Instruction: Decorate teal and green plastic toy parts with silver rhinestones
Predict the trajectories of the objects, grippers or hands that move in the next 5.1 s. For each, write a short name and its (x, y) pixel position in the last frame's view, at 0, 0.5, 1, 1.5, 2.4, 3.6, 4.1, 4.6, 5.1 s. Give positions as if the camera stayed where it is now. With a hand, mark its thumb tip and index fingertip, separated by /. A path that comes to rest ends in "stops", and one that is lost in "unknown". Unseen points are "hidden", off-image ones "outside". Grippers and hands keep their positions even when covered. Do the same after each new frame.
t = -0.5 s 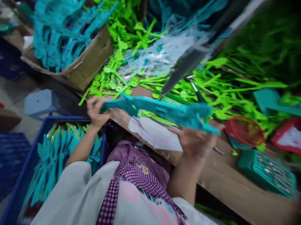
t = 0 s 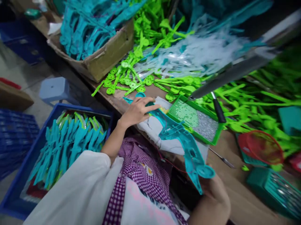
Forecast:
teal bow-shaped plastic toy part: (173, 130) (241, 186) (239, 126) (226, 110) (225, 110) (222, 112) stops
left hand: (148, 112)/(160, 107) (207, 145)/(230, 150) (207, 158)/(207, 148) (207, 142)/(197, 133) (205, 142)/(197, 133) (198, 140)/(195, 134) (197, 140)/(196, 134) stops

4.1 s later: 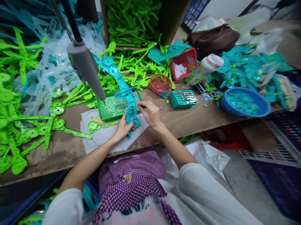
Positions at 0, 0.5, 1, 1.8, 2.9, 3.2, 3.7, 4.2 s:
teal bow-shaped plastic toy part: (125, 92) (123, 92) (124, 93) (124, 94) (153, 138) (130, 130) (126, 129) (127, 130)
left hand: (134, 121)/(132, 117) (134, 121)/(131, 118) (133, 121)/(131, 117) (134, 122)/(131, 118) (139, 162)/(140, 160) (111, 144)/(105, 140) (92, 141)/(93, 138) (124, 125)/(119, 123)
right hand: (136, 107)/(134, 106) (136, 110)/(132, 109) (133, 109)/(128, 103) (138, 119)/(129, 111) (170, 142)/(166, 144) (142, 126)/(143, 129) (136, 123)/(136, 124) (151, 126)/(147, 114)

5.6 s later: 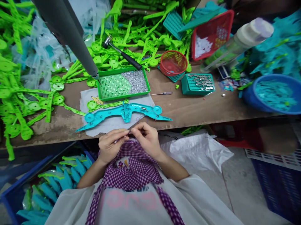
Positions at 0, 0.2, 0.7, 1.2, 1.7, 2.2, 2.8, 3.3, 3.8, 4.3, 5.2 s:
thin dark red string: (130, 133) (123, 132) (120, 135) hidden hidden hidden hidden hidden hidden hidden (119, 114)
left hand: (128, 138)/(128, 132) (122, 134)/(120, 132) (116, 135)/(116, 136) (120, 128)/(116, 119) (122, 113)/(121, 113) (122, 113)/(121, 115) (124, 115)/(121, 117) (123, 115)/(117, 111) (123, 115)/(117, 115) (125, 119)/(120, 117) (112, 111)/(112, 114)
right hand: (131, 129)/(132, 134) (124, 132)/(116, 130) (127, 141)/(126, 143) (146, 109)/(146, 116) (142, 111)/(145, 117) (137, 113)/(139, 120) (135, 116)/(139, 123) (133, 120)/(137, 127) (135, 118)/(134, 117) (130, 115)/(129, 117) (129, 115)/(130, 116)

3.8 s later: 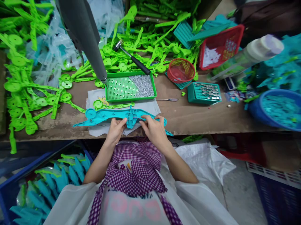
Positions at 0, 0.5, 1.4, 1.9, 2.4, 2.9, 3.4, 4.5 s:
thin dark red string: hidden hidden (125, 117) (123, 116) (76, 113) (84, 115) hidden (149, 110)
left hand: (129, 118)/(123, 117) (130, 121)/(125, 119) (118, 113)/(117, 115) (112, 110)/(112, 112) (67, 115)/(65, 116) (76, 107)/(77, 108) unknown
right hand: (141, 121)/(140, 120) (135, 118)/(134, 120) (135, 118)/(135, 119) (137, 118)/(137, 115) (148, 113)/(146, 113) (145, 118)/(145, 116) (140, 111)/(143, 110) (159, 103)/(158, 111)

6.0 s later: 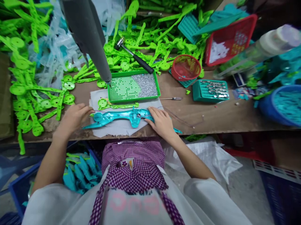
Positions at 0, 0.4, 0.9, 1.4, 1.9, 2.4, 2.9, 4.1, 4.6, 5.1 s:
teal bow-shaped plastic toy part: (135, 116) (146, 115) (148, 115) (146, 117) (144, 116) (137, 114) (126, 117) (138, 116) (141, 116) (141, 116)
green plastic arm with disc: hidden hidden hidden hidden hidden hidden hidden (48, 69) (64, 94) (107, 104)
green plastic arm with disc: (114, 106) (114, 106) (114, 106) (114, 106) (114, 106) (114, 106) (114, 106) (114, 106) (114, 106) (108, 105)
green plastic arm with disc: (73, 103) (80, 110) (82, 111) (80, 110) (76, 110) (78, 111) (68, 116) stops
left hand: (94, 112)/(93, 113) (90, 110)/(87, 112) (90, 105)/(88, 107) (89, 116)/(89, 117) (97, 100)/(98, 99) (65, 104)/(67, 102) (74, 91)/(76, 91) (41, 76)/(49, 70) (71, 104)/(71, 91) (106, 110)/(106, 100)
right hand: (145, 119)/(148, 108) (157, 118)/(161, 105) (159, 118)/(165, 107) (151, 124)/(152, 108) (127, 123)/(123, 120) (120, 118)/(116, 116) (95, 105)/(92, 105) (112, 129)/(108, 128) (75, 106)/(76, 97) (122, 115)/(122, 112)

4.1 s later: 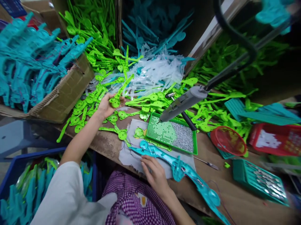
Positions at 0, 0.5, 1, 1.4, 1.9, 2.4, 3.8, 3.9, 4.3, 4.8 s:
teal bow-shaped plastic toy part: (178, 169) (182, 172) (182, 172) (182, 172) (182, 172) (178, 171) (178, 170) (179, 169) (174, 168) (173, 163)
green plastic arm with disc: (120, 92) (125, 116) (155, 142) (159, 157) (196, 186) (158, 158) (135, 135) (136, 135) (135, 133) (134, 133)
green plastic arm with disc: (150, 139) (150, 139) (142, 135) (146, 140) (205, 159) (211, 150) stops
left hand: (115, 96)/(121, 93) (124, 125)/(129, 115) (139, 138)/(143, 130) (142, 143)/(144, 132) (202, 160)/(198, 143) (139, 146)/(138, 145) (134, 155)/(133, 148) (134, 157)/(134, 147) (139, 141)/(137, 139) (137, 141)/(135, 141)
right hand: (144, 164)/(140, 161) (131, 131)/(132, 122) (164, 160)/(162, 154) (172, 176)/(167, 169) (208, 212)/(201, 201) (170, 168)/(166, 164) (146, 143)/(144, 142) (148, 146)/(145, 141) (173, 157)/(170, 154) (156, 144)/(153, 135)

